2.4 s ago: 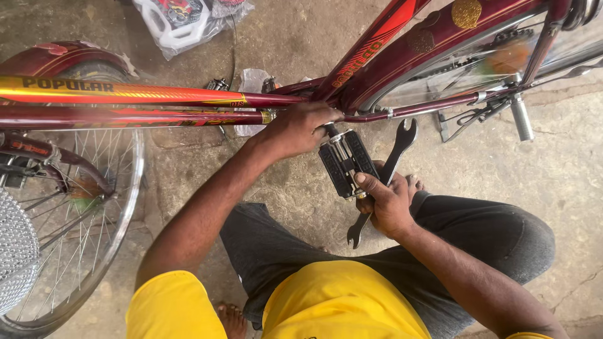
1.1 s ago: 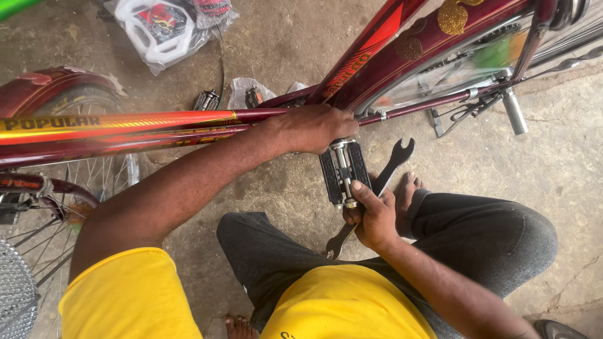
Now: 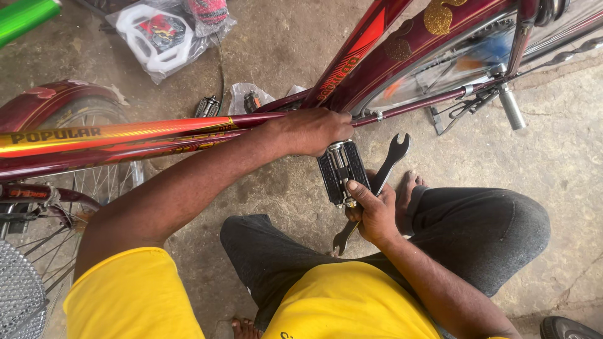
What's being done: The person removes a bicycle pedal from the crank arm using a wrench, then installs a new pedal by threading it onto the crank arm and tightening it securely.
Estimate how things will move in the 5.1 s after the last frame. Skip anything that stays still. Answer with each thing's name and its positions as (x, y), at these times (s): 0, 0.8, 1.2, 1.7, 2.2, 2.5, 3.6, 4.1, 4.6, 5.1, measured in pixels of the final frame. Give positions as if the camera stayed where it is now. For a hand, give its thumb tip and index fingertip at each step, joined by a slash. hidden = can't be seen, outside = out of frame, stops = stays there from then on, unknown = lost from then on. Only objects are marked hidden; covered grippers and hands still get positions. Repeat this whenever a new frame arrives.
black double-ended wrench: (371, 194) (370, 195) (403, 174) (389, 223) (371, 199) (404, 182) (412, 155) (353, 140) (346, 146) (384, 115)
black and chrome bicycle pedal: (343, 172) (342, 172) (346, 161) (317, 182) (302, 190) (305, 192) (310, 189) (290, 194) (290, 197) (308, 191)
left hand: (326, 142)/(336, 137) (325, 145)/(316, 133) (352, 161)/(350, 154) (325, 180)/(301, 154) (303, 182)/(286, 142) (310, 182)/(283, 138) (309, 173)/(294, 141) (287, 179)/(273, 147) (285, 182)/(273, 151) (308, 176)/(284, 140)
right hand: (352, 184)/(351, 181) (355, 184)/(350, 177) (394, 160)/(385, 156) (371, 222)/(372, 212) (373, 224)/(363, 212) (424, 194)/(431, 184) (403, 153)/(389, 153) (383, 128)/(359, 131) (377, 124)/(354, 128) (407, 103)/(400, 102)

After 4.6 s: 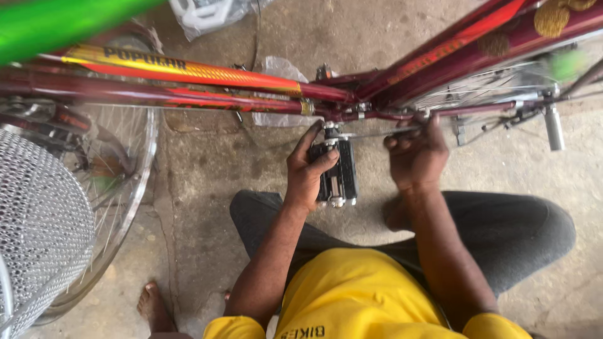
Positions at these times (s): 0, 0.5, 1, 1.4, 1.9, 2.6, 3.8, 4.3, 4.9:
black double-ended wrench: (400, 131) (475, 100) (451, 121) (427, 123) (428, 122) (455, 100) (421, 124) (396, 128) (293, 147)
black and chrome bicycle pedal: (334, 172) (355, 169) (358, 169) (355, 169) (358, 169) (376, 166) (356, 168) (352, 168) (365, 161)
left hand: (335, 156)/(323, 124) (361, 154)/(338, 114) (363, 152)/(344, 113) (360, 149)/(345, 115) (362, 149)/(348, 114) (382, 142)/(369, 114) (364, 146)/(350, 112) (356, 142)/(345, 114) (363, 137)/(349, 120)
right hand: (438, 114)/(414, 114) (506, 90)/(496, 89) (510, 110)/(488, 106) (475, 111)/(457, 109) (470, 110)/(455, 108) (412, 114)/(421, 100) (459, 112)/(440, 112) (429, 114)/(408, 116) (279, 154)/(275, 146)

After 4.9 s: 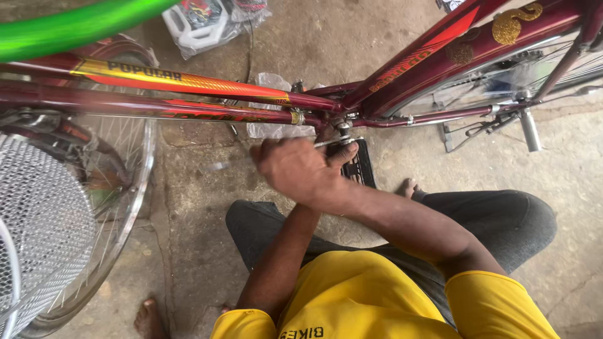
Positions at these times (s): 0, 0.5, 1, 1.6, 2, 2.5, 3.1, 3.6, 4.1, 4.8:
black double-ended wrench: (283, 153) (422, 147) (377, 200) (387, 201) (385, 201) (384, 200) (383, 199) (382, 200) (383, 201) (408, 195)
black and chrome bicycle pedal: (353, 166) (346, 170) (353, 168) (367, 166) (368, 167) (367, 166) (365, 166) (364, 168) (367, 167) (357, 168)
left hand: (350, 143)/(337, 128) (346, 147)/(332, 121) (330, 150)/(330, 125) (350, 138)/(366, 137) (350, 136)/(370, 136) (351, 133)/(366, 135) (355, 132)/(366, 129) (354, 135)/(361, 133) (343, 141)/(339, 113) (365, 155)/(345, 117)
right hand: (270, 159)/(266, 152) (420, 134)/(423, 121) (360, 197)/(364, 186) (371, 193)/(376, 185) (373, 191)/(372, 187) (369, 192)/(370, 186) (365, 193)/(372, 184) (365, 194)/(371, 184) (370, 195)/(371, 190) (426, 175)/(400, 176)

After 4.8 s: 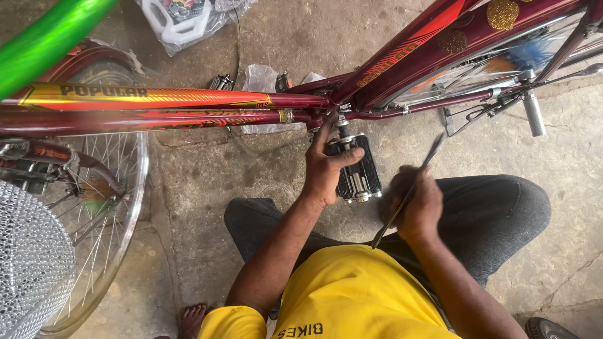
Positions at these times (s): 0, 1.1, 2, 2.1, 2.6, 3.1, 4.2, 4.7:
black double-ended wrench: (409, 191) (431, 126) (426, 106) (390, 106) (334, 125) (404, 122) (401, 118) (326, 112)
black and chrome bicycle pedal: (353, 168) (335, 170) (339, 171) (344, 170) (343, 170) (341, 170) (343, 167) (344, 176)
left hand: (361, 154)/(337, 114) (332, 148)/(328, 117) (334, 145)/(324, 121) (339, 145)/(330, 122) (345, 138)/(338, 125) (340, 142)/(332, 117) stops
right hand: (427, 169)/(400, 171) (478, 124)/(450, 114) (425, 107)/(420, 106) (352, 131)/(353, 121) (310, 154)/(312, 114) (460, 105)/(435, 103) (445, 104)/(421, 104) (315, 130)/(311, 116)

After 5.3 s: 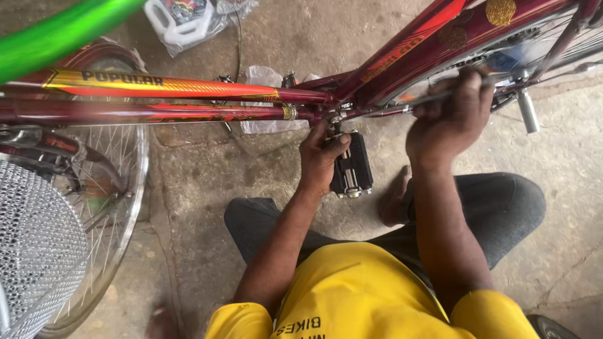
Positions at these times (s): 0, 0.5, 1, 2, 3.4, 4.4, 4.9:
black double-ended wrench: (438, 96) (401, 116) (267, 143) (395, 138) (349, 187) (345, 186) (351, 182)
black and chrome bicycle pedal: (349, 164) (344, 163) (352, 157) (353, 178) (323, 171) (324, 169) (332, 165)
left hand: (348, 139)/(338, 116) (343, 137)/(333, 114) (350, 131)/(334, 107) (370, 192)/(353, 179) (298, 134)/(297, 128) (312, 130)/(322, 128) (329, 153)/(318, 129)
right hand: (465, 85)/(455, 78) (438, 98)/(428, 99) (249, 145)/(246, 138) (385, 127)/(386, 124) (329, 176)/(324, 167) (332, 172)/(323, 158) (341, 166)/(330, 157)

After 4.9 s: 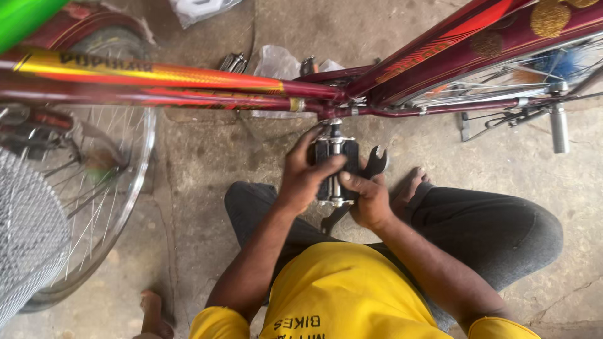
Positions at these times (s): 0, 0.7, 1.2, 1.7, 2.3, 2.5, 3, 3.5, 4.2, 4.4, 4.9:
black double-ended wrench: (355, 191) (364, 120) (375, 117) (375, 119) (378, 117) (411, 113) (451, 153) (442, 127) (439, 123) (415, 112) (365, 124)
black and chrome bicycle pedal: (336, 170) (347, 170) (347, 169) (352, 170) (351, 170) (353, 170) (351, 171) (351, 171) (349, 172) (353, 170) (351, 176)
left hand: (335, 157)/(327, 129) (349, 152)/(330, 112) (353, 151)/(338, 109) (358, 151)/(341, 110) (358, 151)/(343, 112) (359, 150)/(345, 114) stops
right hand: (346, 173)/(337, 160) (344, 130)/(335, 130) (349, 121)/(345, 117) (350, 125)/(346, 111) (352, 126)/(348, 115) (390, 109)/(386, 107) (470, 133)/(462, 128) (500, 112)/(480, 113) (487, 109)/(469, 113) (381, 121)/(392, 111) (335, 130)/(336, 115)

